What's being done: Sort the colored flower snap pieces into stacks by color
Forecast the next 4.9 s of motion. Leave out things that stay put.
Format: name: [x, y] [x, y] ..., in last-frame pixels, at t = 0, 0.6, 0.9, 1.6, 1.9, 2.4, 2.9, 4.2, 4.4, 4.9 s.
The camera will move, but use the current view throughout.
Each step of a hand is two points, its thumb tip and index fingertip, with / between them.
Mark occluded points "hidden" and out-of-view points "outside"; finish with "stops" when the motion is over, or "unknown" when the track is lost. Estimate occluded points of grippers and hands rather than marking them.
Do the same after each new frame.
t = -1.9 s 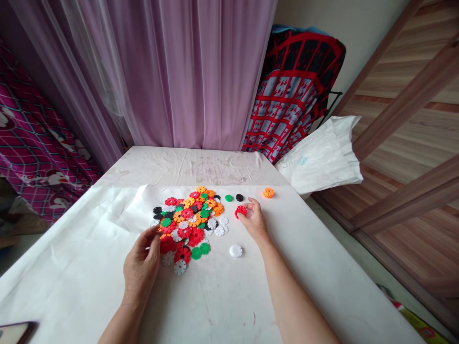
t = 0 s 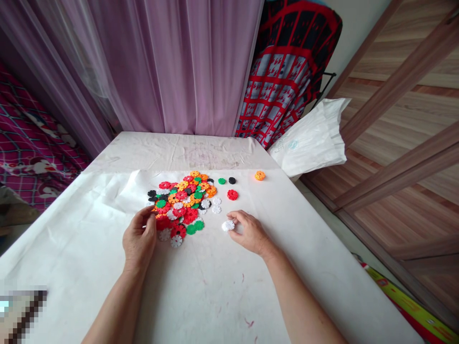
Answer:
white flower snap piece: [229, 225] [227, 225] [226, 225] [218, 220] [220, 221] [219, 222] [219, 222] hidden hidden hidden
white flower snap piece: [217, 209] [217, 209] [217, 209] [217, 209] [217, 209] [217, 209] [217, 208] [220, 222] stops
white flower snap piece: [217, 202] [217, 202] [217, 202] [217, 202] [217, 202] [217, 202] [217, 202] [217, 202] [217, 200] [231, 209]
right hand: [235, 231]/[227, 219] [240, 230]/[234, 225] [232, 231]/[232, 221] [225, 228]/[218, 214] [223, 227]/[212, 216] [227, 210]/[223, 208] [217, 211]/[216, 202] [229, 202]/[223, 198] [217, 204]/[216, 198] [225, 213]/[229, 203]

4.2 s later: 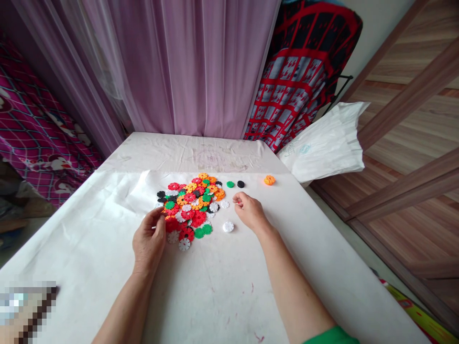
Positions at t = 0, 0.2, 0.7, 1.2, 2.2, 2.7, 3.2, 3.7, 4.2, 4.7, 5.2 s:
white flower snap piece: [224, 204] [225, 204] [240, 214] [230, 224] [228, 227] hidden hidden hidden hidden hidden hidden
white flower snap piece: [214, 206] [214, 206] [214, 206] [214, 206] [214, 206] [228, 225] [228, 226] [228, 226] hidden hidden hidden
white flower snap piece: hidden hidden hidden hidden hidden [214, 207] [214, 207] [216, 206] [228, 225] stops
right hand: [237, 207]/[231, 202] [225, 208]/[223, 201] [233, 218]/[237, 207] [230, 231]/[229, 213] [215, 209]/[213, 204] [236, 227]/[232, 213] [233, 216]/[227, 210] [215, 210]/[212, 203] [234, 230]/[230, 214] [233, 223]/[229, 210] [219, 212]/[211, 204]

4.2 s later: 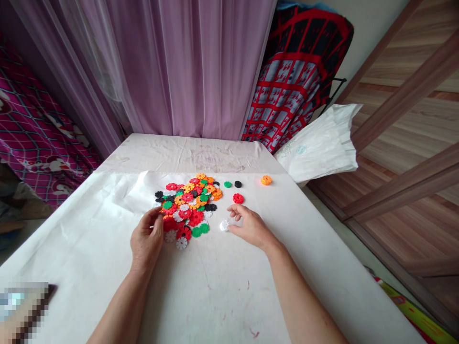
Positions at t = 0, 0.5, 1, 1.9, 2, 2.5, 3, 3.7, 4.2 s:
black flower snap piece: [212, 207] [212, 207] [213, 207] [240, 182] [240, 181] [238, 183] [238, 183] hidden hidden
black flower snap piece: [208, 208] [208, 208] [208, 208] [208, 208] [208, 208] [208, 208] [209, 208] [240, 183] hidden
left hand: [161, 216]/[162, 210] [161, 215]/[162, 210] [161, 216]/[162, 211] [161, 216]/[161, 211] [161, 216]/[161, 211] [161, 216]/[161, 212] [161, 215]/[162, 211] [141, 216]/[142, 209] [141, 217]/[142, 213]
right hand: [231, 229]/[227, 213] [230, 222]/[226, 210] [217, 212]/[209, 204] [243, 181]/[245, 182] [242, 182]/[245, 182] [243, 183]/[245, 184] [212, 213]/[209, 208] [240, 184]/[242, 178] [234, 188]/[232, 188]

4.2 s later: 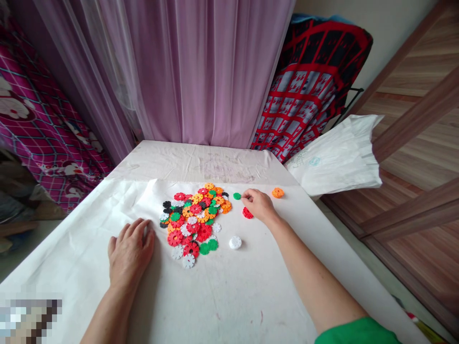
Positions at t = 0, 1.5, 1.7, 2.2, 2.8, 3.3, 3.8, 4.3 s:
red flower snap piece: hidden [205, 230] [205, 230] [205, 230] [205, 230] [205, 230] [205, 231] [250, 206]
right hand: [244, 200]/[242, 200] [255, 208]/[254, 210] [250, 212]/[250, 201] [249, 218]/[243, 205] [248, 216]/[244, 204] [207, 238]/[200, 229] [208, 239]/[201, 221] [246, 211]/[251, 194]

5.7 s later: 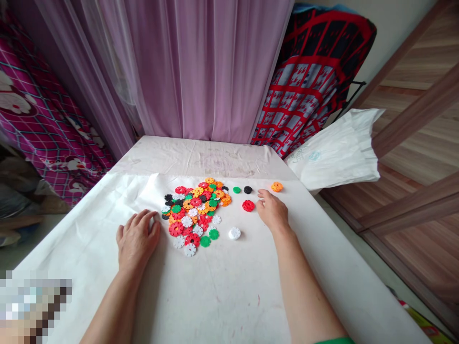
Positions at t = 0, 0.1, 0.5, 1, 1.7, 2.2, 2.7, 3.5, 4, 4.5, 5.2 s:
red flower snap piece: [192, 240] [192, 240] [192, 243] [202, 225] [250, 203] [248, 204] [248, 204] hidden hidden hidden hidden
red flower snap piece: hidden hidden hidden hidden [204, 220] [204, 220] [205, 216] [253, 199] [249, 202] hidden hidden
right hand: [261, 202]/[255, 192] [248, 202]/[240, 197] [196, 246]/[184, 241] [202, 231]/[198, 214] [250, 205]/[251, 191] [244, 201]/[237, 198] [201, 219]/[208, 212] [252, 204]/[252, 199] [250, 206]/[248, 201] [225, 203]/[222, 201] [234, 196]/[232, 189]

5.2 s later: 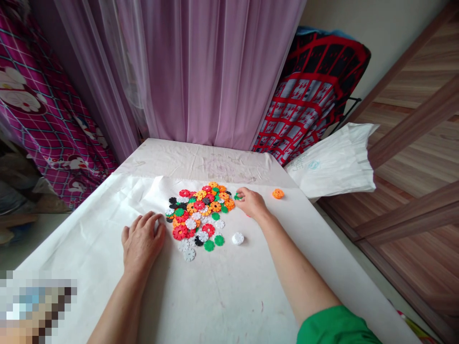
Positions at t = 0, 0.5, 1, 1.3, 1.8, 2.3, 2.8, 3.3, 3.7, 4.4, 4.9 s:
green flower snap piece: [224, 209] [224, 209] [224, 209] [225, 209] [241, 194] [239, 194] [240, 194] [240, 194] hidden hidden hidden
green flower snap piece: [215, 216] [215, 216] [215, 216] [215, 216] [215, 216] [215, 216] [216, 215] [244, 197] [242, 193] [240, 194] hidden
green flower snap piece: [219, 240] [219, 240] [219, 240] [219, 240] [219, 240] [219, 240] [219, 240] [219, 240] [219, 240] [219, 239] [239, 197]
right hand: [237, 201]/[235, 194] [242, 195]/[238, 189] [235, 203]/[232, 204] [226, 212]/[222, 209] [244, 195]/[241, 190] [243, 194]/[240, 193] [217, 219]/[217, 214] [246, 203]/[244, 198] [243, 196]/[241, 192] [220, 244]/[219, 238] [239, 203]/[237, 198]

